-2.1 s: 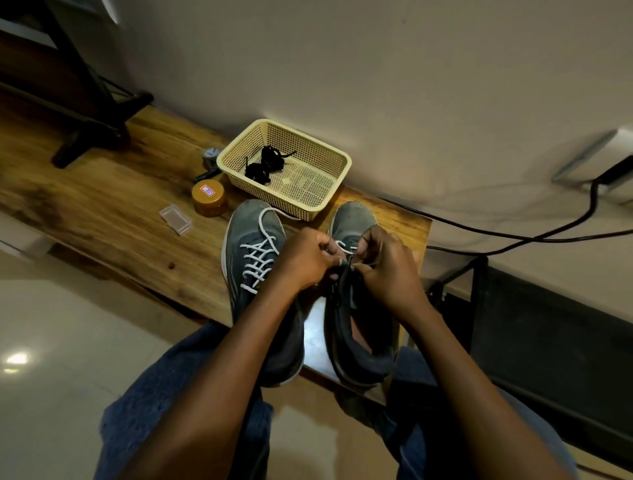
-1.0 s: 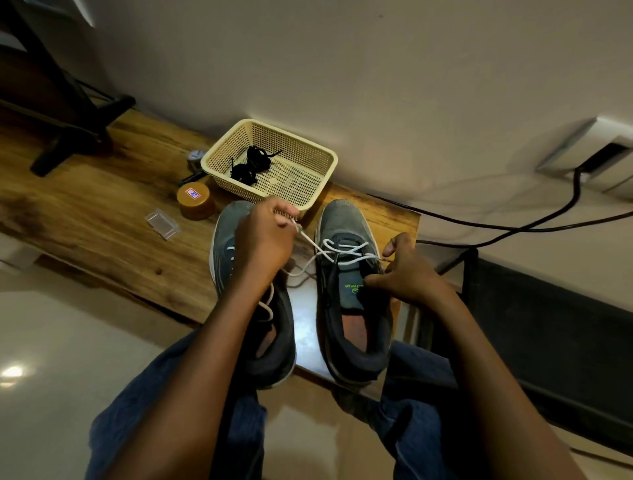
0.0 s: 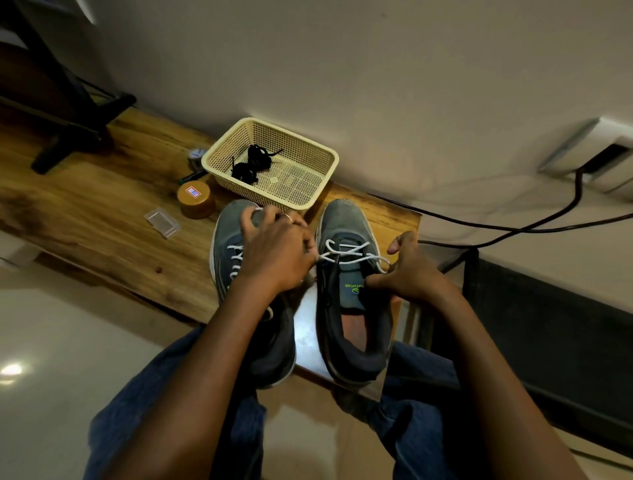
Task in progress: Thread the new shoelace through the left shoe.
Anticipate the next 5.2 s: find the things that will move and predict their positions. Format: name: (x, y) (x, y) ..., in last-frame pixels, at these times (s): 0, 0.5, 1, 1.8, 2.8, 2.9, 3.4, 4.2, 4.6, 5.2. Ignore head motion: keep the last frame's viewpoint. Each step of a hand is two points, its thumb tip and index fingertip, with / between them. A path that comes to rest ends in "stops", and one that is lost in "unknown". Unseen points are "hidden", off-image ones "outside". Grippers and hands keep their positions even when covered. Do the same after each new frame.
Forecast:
white shoelace: (341, 252) (338, 253) (342, 252) (333, 240) (360, 238) (364, 239) (357, 251) (358, 249) (364, 251) (371, 252)
left hand: (320, 246)/(313, 248) (299, 252)/(292, 262) (327, 249)/(320, 260) (335, 182)/(358, 177) (368, 235)/(373, 205) (369, 237)/(375, 220) (356, 218)/(365, 215) (351, 248)/(349, 249) (353, 254)/(355, 256) (365, 264)/(364, 266)
right hand: (362, 281)/(387, 250) (361, 280)/(386, 250) (362, 280)/(385, 250) (324, 226)/(316, 227) (377, 221)/(387, 217) (373, 221)/(382, 220) (374, 277)/(373, 270) (362, 257)/(367, 263) (381, 265)/(372, 268) (384, 265)/(373, 266)

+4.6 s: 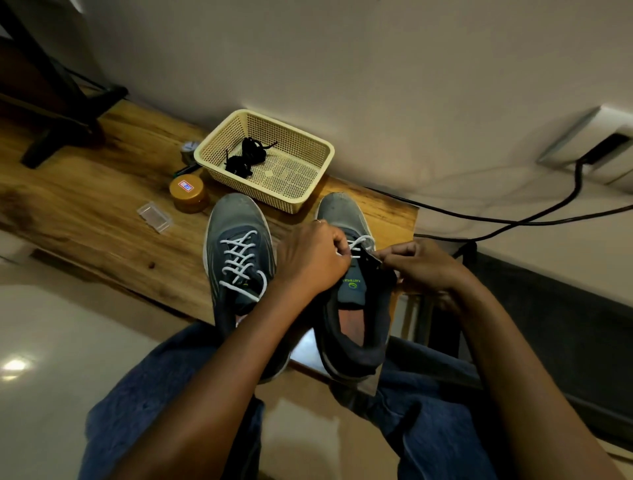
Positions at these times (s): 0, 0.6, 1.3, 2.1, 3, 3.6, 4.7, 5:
white shoelace: (359, 244) (366, 245) (365, 244) (367, 243) (360, 245) (351, 246) (347, 246) (345, 247)
left hand: (347, 248)/(349, 250) (360, 258)/(358, 260) (362, 254)/(362, 258) (364, 253)/(364, 259) (364, 254)/(349, 229) (350, 263)/(314, 228) (355, 270)/(314, 256) (357, 274)/(317, 260)
right hand: (376, 259)/(367, 261) (379, 258)/(368, 260) (373, 256)/(365, 261) (366, 261)/(365, 262) (373, 251)/(371, 257) (385, 255)/(379, 254) (379, 238)/(378, 245) (390, 229)/(390, 240)

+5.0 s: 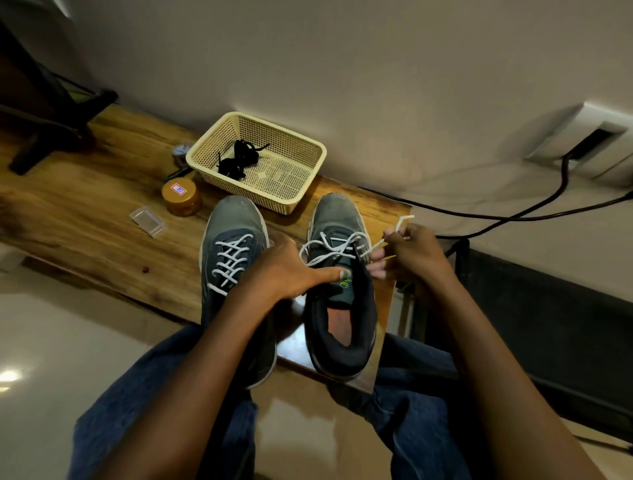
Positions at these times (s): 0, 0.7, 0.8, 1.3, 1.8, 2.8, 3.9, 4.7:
white shoelace: (339, 246) (341, 246) (341, 246) (342, 246) (351, 248) (325, 249) stops
left hand: (351, 273)/(311, 261) (326, 260)/(321, 252) (315, 256)/(320, 252) (320, 243)/(314, 245) (346, 271)/(320, 268) (303, 266)/(310, 269) (309, 265)/(310, 267) (314, 266)/(316, 264)
right hand: (383, 228)/(383, 238) (374, 235)/(372, 243) (363, 246)/(367, 254) (374, 233)/(374, 239) (479, 160)/(455, 155) (330, 261)/(328, 256) (320, 263)/(325, 264) (335, 263)/(329, 265)

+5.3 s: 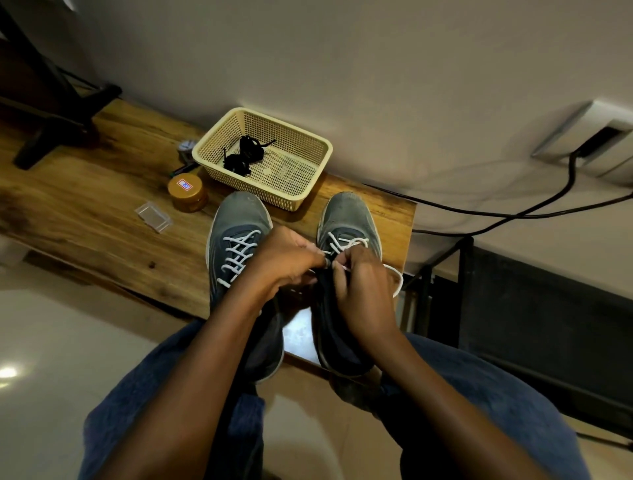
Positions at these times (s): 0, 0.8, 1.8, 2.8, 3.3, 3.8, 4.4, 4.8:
left hand: (326, 261)/(324, 260) (318, 256)/(327, 259) (312, 246)/(317, 249) (312, 234)/(317, 242) (309, 231)/(309, 240) (324, 242)/(317, 241) (344, 179)/(367, 183) (342, 199)/(349, 193)
right hand: (339, 264)/(337, 265) (328, 264)/(335, 266) (352, 288)/(382, 249) (352, 291)/(385, 240) (352, 289)/(384, 241) (352, 288)/(381, 241) (355, 212)/(349, 224) (372, 205)/(348, 211)

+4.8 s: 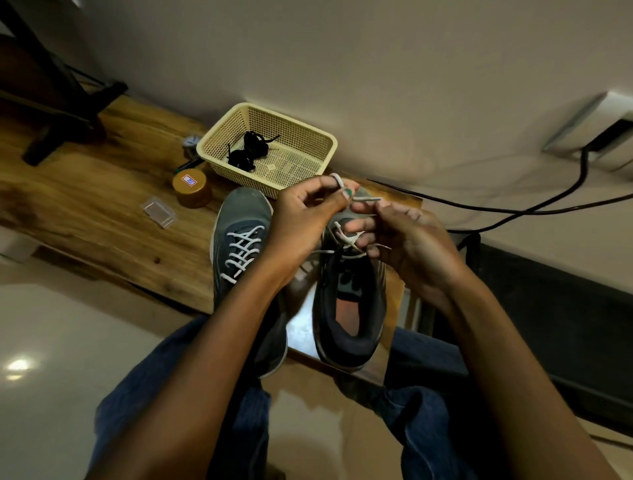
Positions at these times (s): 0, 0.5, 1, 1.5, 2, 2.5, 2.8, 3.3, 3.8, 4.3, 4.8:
white shoelace: (347, 230) (351, 232) (363, 236) (363, 243) (369, 243) (371, 244) (369, 244) (369, 243) (369, 242) (365, 248) (356, 244)
left hand: (346, 194)/(353, 187) (357, 200)/(352, 206) (375, 221)/(376, 218) (361, 243)/(354, 247) (370, 250)/(364, 253) (377, 253)/(368, 256) (377, 252)/(369, 256) (376, 253)/(368, 258) (377, 248)/(368, 247) (377, 257)/(367, 234) (354, 286)/(317, 261)
right hand: (376, 200)/(352, 206) (378, 216)/(371, 211) (381, 227)/(385, 220) (366, 272)/(372, 264) (387, 273)/(379, 269) (384, 272)/(379, 265) (378, 270)/(376, 270) (374, 261)/(378, 270) (383, 257)/(379, 263) (396, 245)/(391, 249) (410, 234)/(411, 229)

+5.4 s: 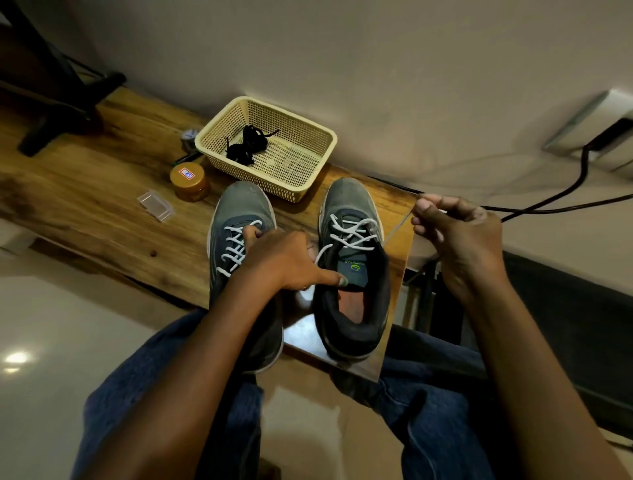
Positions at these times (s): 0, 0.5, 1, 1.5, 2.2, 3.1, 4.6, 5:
white shoelace: (355, 235) (358, 231) (340, 230) (336, 231) (339, 228) (349, 228) stops
left hand: (347, 275)/(307, 258) (354, 256)/(327, 258) (329, 256)/(322, 255) (328, 259)/(323, 256) (317, 245)/(323, 251) (324, 243)/(329, 246) (333, 238)/(335, 241) (332, 239)/(336, 243)
right hand: (420, 203)/(419, 197) (422, 196)/(425, 187) (353, 229)/(342, 224) (337, 257)/(337, 240) (340, 248)/(350, 240) (360, 248)/(357, 241) (348, 248)/(364, 241) (350, 249)/(362, 242)

